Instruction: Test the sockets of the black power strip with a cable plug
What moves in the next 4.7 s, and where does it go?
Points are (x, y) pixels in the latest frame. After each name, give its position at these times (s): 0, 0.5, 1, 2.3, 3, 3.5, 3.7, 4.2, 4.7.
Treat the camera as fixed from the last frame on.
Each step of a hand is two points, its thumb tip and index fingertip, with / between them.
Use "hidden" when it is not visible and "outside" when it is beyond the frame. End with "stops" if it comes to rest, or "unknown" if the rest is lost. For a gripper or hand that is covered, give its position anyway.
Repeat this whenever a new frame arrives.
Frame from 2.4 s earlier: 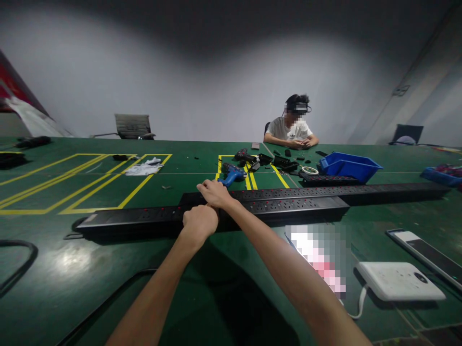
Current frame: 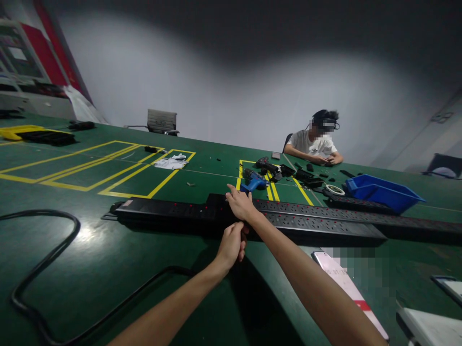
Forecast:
left hand: (243, 221)/(247, 230) (230, 220)/(235, 222) (236, 227)/(238, 212) stops
right hand: (228, 193)/(227, 185) (263, 187)/(257, 185) (262, 202)/(264, 199) (264, 203)/(262, 199) (264, 202)/(263, 200) (242, 225)/(240, 208) (233, 222)/(240, 210) (236, 212)/(241, 211) (237, 213)/(241, 212)

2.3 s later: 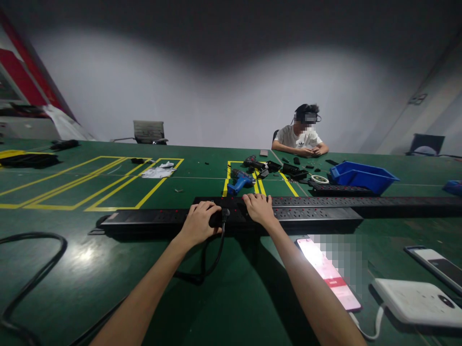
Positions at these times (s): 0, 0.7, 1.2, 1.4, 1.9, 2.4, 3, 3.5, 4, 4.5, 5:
long black power strip: (231, 221) (231, 221) (231, 221) (231, 221) (232, 220) (231, 221) (229, 221) (231, 220) (230, 219) (233, 219) (221, 219)
black plug with cable: (225, 213) (225, 213) (225, 213) (224, 213) (224, 213) (223, 214) (229, 207) (233, 234) (231, 239) stops
left hand: (222, 227)/(222, 210) (222, 228)/(221, 209) (221, 228)/(221, 209) (221, 228)/(221, 209) (220, 226)/(221, 208) (221, 226)/(220, 208) (223, 227)/(221, 209) (214, 229)/(213, 200) (204, 231)/(204, 203) (202, 230)/(198, 209) (188, 229)/(181, 210)
right hand: (246, 200)/(246, 196) (246, 199)/(246, 197) (225, 222)/(222, 208) (215, 221)/(223, 209) (218, 211)/(224, 210) (220, 213)/(224, 211) (223, 207)/(226, 204) (226, 238)/(229, 228) (225, 244)/(227, 235) stops

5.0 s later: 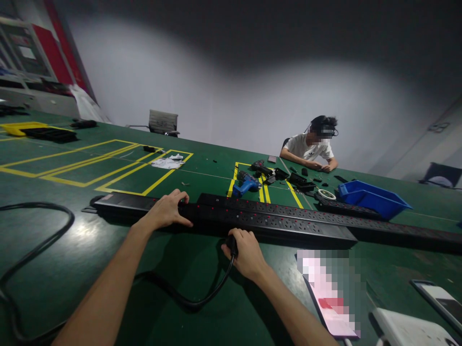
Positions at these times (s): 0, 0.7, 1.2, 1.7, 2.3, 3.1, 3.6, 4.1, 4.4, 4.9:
black plug with cable: (232, 243) (232, 243) (234, 235) (225, 217) (222, 211) (224, 209) (225, 211) stops
left hand: (191, 224)/(187, 204) (194, 222)/(193, 198) (241, 239)/(232, 237) (230, 220)/(224, 218) (226, 212)/(221, 213) (230, 211)/(225, 209) (233, 210)/(231, 205) (232, 206)/(230, 209) (235, 206)/(229, 209) (237, 207)/(228, 208)
right hand: (226, 245)/(228, 237) (227, 245)/(228, 236) (237, 245)/(236, 229) (240, 243)/(234, 232) (232, 256)/(226, 253) stops

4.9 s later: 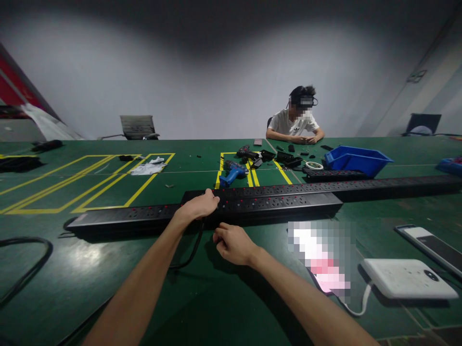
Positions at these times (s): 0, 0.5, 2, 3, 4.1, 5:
black plug with cable: (212, 205) (211, 206) (213, 207) (217, 214) (218, 212) (216, 205)
left hand: (220, 198)/(214, 200) (219, 197)/(212, 199) (223, 200)/(216, 199) (218, 209)/(217, 222) (211, 203)/(216, 212) (194, 206)/(199, 204)
right hand: (224, 243)/(217, 243) (225, 243)/(217, 244) (224, 243)/(216, 243) (193, 184)/(201, 188) (194, 190)/(199, 191) (211, 178)/(209, 179)

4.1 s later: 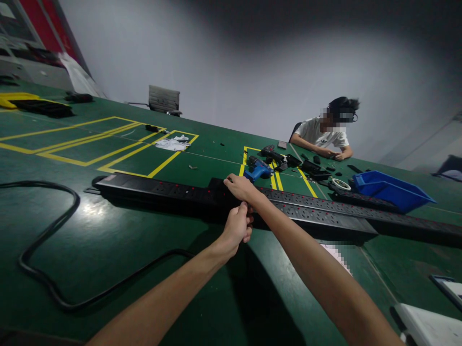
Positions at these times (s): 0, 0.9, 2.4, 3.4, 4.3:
black plug with cable: (244, 209) (243, 200) (243, 200) (244, 203) (242, 199)
left hand: (248, 199)/(251, 211) (229, 198)/(233, 197) (242, 219)/(242, 197) (241, 217)/(241, 198) (238, 213)/(239, 196)
right hand: (225, 179)/(227, 181) (245, 172)/(241, 172) (265, 190)/(258, 191) (246, 212)/(248, 198) (241, 201)/(246, 197)

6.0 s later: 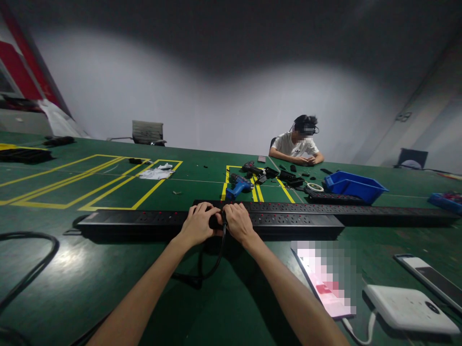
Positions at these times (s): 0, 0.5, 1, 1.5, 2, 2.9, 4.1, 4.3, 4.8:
long black power strip: (213, 226) (212, 225) (214, 226) (210, 225) (202, 222) stops
black plug with cable: (223, 215) (229, 226) (228, 243) (227, 246) (227, 246) (229, 236) (219, 217) (220, 216) (220, 213)
left hand: (221, 230)/(220, 212) (220, 230)/(220, 214) (204, 235)/(205, 202) (193, 232)/(197, 199) (184, 231)/(186, 201) (230, 222)/(226, 225) (222, 218)/(224, 208) (223, 220)/(225, 208) (224, 212)/(225, 208)
right hand: (225, 212)/(225, 213) (223, 226)/(228, 218) (219, 247)/(225, 236) (220, 249)/(225, 241) (219, 249)/(224, 241) (230, 245)/(230, 227) (225, 257)/(220, 253) stops

